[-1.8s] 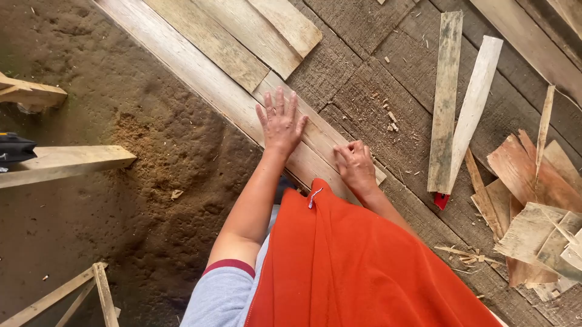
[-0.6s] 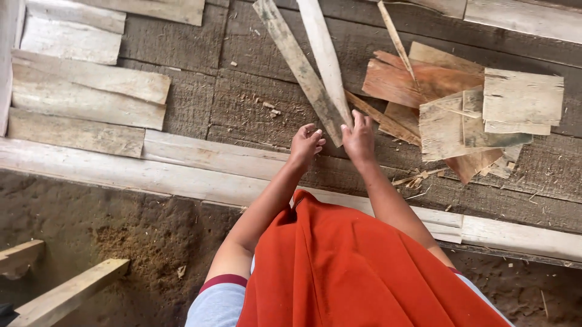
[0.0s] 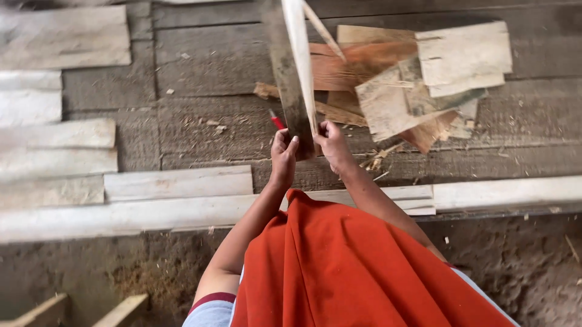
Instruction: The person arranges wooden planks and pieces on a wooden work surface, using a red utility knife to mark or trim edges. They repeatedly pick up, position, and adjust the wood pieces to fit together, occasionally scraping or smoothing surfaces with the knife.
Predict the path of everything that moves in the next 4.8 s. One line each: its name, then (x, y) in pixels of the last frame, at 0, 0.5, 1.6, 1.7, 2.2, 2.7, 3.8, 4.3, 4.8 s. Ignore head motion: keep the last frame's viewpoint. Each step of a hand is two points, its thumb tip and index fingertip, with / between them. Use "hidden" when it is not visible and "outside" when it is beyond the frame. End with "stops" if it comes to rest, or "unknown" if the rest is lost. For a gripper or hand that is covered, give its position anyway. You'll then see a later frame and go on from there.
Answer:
gray mottled wood strip: (287, 77) (324, 69) (384, 67) (404, 70) (417, 74) (238, 69) stops
pale long wood strip: (300, 59) (508, 180) stops
wide rectangular veneer sheet: (387, 104) (387, 104) (387, 104) (360, 98) (344, 61) (264, 43) (287, 71) (293, 119) (293, 119)
thin pale wood sliver: (323, 30) (323, 30) (323, 30) (323, 30) (323, 30) (323, 30) (323, 30) (352, 72) (324, 75)
narrow brown wood offcut: (332, 112) (332, 112) (332, 112) (332, 112) (332, 112) (332, 112) hidden (446, 66) (408, 107)
left hand: (294, 136)/(294, 130) (323, 137)/(319, 130) (343, 116)/(334, 111) (355, 119)/(348, 120) (280, 78)/(283, 71) (218, 110)/(219, 108) (224, 129)/(223, 126) (230, 107)/(215, 93) (349, 119)/(356, 112)
right hand: (312, 135)/(314, 128) (358, 130)/(367, 122) (371, 113)/(368, 109) (380, 119)/(378, 118) (382, 126)/(380, 126) (340, 128)/(338, 113) (355, 90)/(360, 89) (409, 111)/(406, 106) (383, 153)/(378, 146)

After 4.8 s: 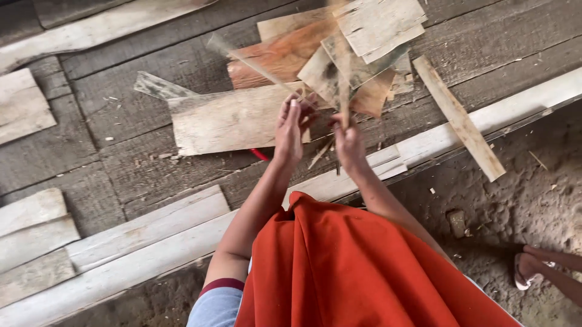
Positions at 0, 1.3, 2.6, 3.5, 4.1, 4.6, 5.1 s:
pale long wood strip: (458, 118) (458, 92) (452, 79) stops
wide rectangular veneer sheet: (235, 120) (235, 120) (235, 120) (235, 120) (244, 140) (204, 146) (225, 140)
thin pale wood sliver: (255, 68) (477, 81) (486, 69) stops
narrow brown wood offcut: (342, 73) (496, 42) (464, 48) stops
pile of veneer scraps: (336, 55) (336, 55) (336, 55) (336, 55) (336, 55) (336, 55) (351, 45)
left hand: (294, 103)/(299, 94) (441, 103)/(431, 98) (329, 123)/(335, 116) (336, 113)/(336, 109) (256, 155)/(233, 152) (202, 167)/(185, 165) (213, 156)/(198, 149)
right hand: (337, 126)/(330, 121) (467, 68)/(485, 64) (347, 145)/(344, 140) (399, 105)/(396, 103) (304, 138)/(302, 121) (277, 127)/(268, 126) (272, 110)/(261, 107)

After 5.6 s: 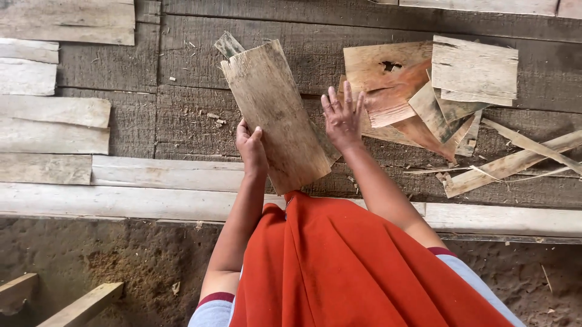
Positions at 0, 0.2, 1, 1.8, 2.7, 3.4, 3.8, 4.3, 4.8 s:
gray mottled wood strip: (230, 46) (230, 46) (297, 90) (347, 69) stops
red utility knife: hidden hidden hidden (290, 163) (336, 103) (276, 97) (224, 88) (186, 76) (199, 76)
wide rectangular veneer sheet: (276, 116) (276, 98) (249, 79) (205, 110) (143, 188) (110, 112) (34, 84) outside (18, 45)
pile of veneer scraps: (432, 93) (436, 92) (442, 102) stops
left hand: (261, 128)/(249, 115) (255, 123)/(244, 110) (248, 110)/(233, 96) (238, 121)/(224, 115) (201, 157)/(195, 128) (169, 138)/(141, 114) (150, 136)/(130, 113) (116, 108)/(94, 86) (84, 88)/(41, 74)
right hand: (326, 111)/(322, 99) (351, 112)/(342, 86) (313, 131)/(319, 126) (314, 144)/(309, 130) (319, 96)/(319, 93) (265, 102)/(274, 92) (215, 94)/(227, 86) (184, 85)/(197, 76) (200, 85)/(210, 79)

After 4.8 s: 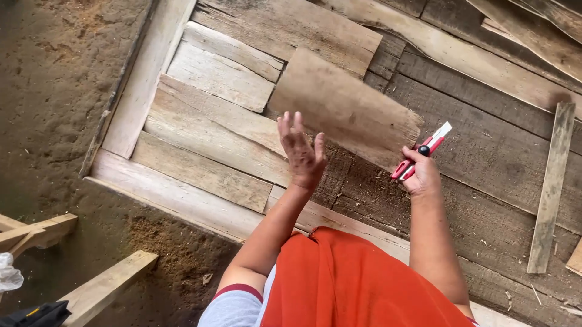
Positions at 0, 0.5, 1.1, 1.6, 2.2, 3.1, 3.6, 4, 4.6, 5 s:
red utility knife: (422, 152) (475, 164) (461, 145) (420, 132) (417, 132) (417, 131) (469, 138) (491, 153) (520, 138) (518, 129)
wide rectangular veneer sheet: (346, 109) (411, 81) (374, 119) (342, 116) (339, 115) (342, 114) (378, 120) (410, 110) (444, 95) (444, 89)
left hand: (322, 133)/(298, 112) (348, 121)/(344, 96) (339, 134)/(347, 107) (337, 136)/(328, 111) (335, 134)/(323, 110) (314, 127)/(316, 103) (308, 102)/(299, 90) (346, 96)/(340, 78) (380, 86)/(385, 61) (375, 72)/(391, 47)
right hand: (404, 153)/(413, 149) (449, 151)/(461, 148) (433, 146)/(450, 135) (400, 137)/(412, 127) (396, 143)/(412, 130) (398, 140)/(414, 126) (443, 133)/(453, 125) (468, 149)/(481, 139) (493, 139)/(506, 131) (496, 135)/(507, 127)

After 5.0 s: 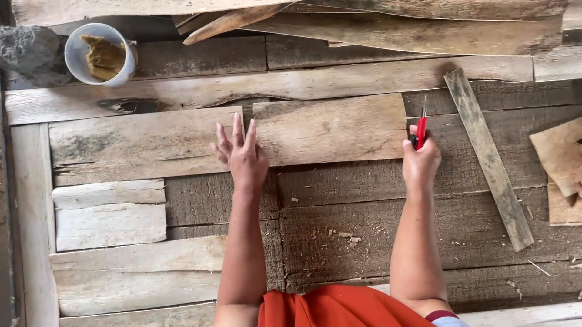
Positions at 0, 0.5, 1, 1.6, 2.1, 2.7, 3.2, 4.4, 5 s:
red utility knife: (421, 130) (417, 128) (409, 130) (404, 130) (407, 129) (398, 125) (398, 125) (394, 122) (390, 122)
wide rectangular veneer sheet: (329, 129) (324, 128) stops
left hand: (256, 148)/(255, 121) (256, 143)/(250, 119) (251, 145)/(245, 118) (245, 154)/(250, 122) (267, 145)/(250, 119) (265, 146)/(252, 120) (253, 143)/(253, 121) (261, 142)/(252, 117) (268, 141)/(257, 117)
right hand: (406, 143)/(411, 131) (405, 141)/(406, 128) (398, 142)/(400, 128) (395, 140)/(398, 128) (396, 136)/(397, 129) (388, 140)/(399, 127) (388, 136)/(399, 114) (385, 133)/(395, 114) (386, 138)/(388, 116)

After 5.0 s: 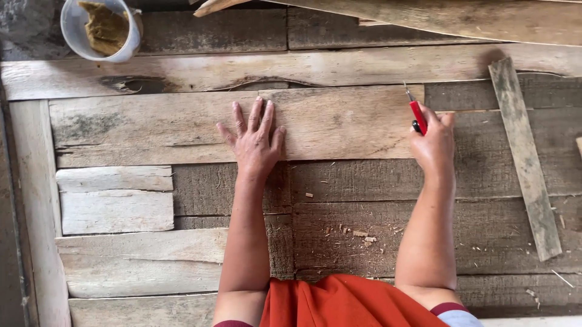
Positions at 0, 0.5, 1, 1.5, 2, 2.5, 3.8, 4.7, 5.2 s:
red utility knife: (417, 115) (417, 114) (419, 115) (427, 112) (425, 112) (426, 111) (439, 220) outside outside
left hand: (282, 130)/(271, 104) (284, 129)/(272, 103) (290, 128)/(295, 114) (290, 130)/(294, 112) (280, 134)/(291, 114) (263, 132)/(282, 115) (373, 280)/(381, 274) outside outside
right hand: (411, 134)/(416, 109) (408, 133)/(418, 108) (408, 131)/(418, 107) (414, 128)/(428, 111) (411, 131)/(426, 112) (413, 128)/(427, 108) (421, 230)/(427, 220) outside outside

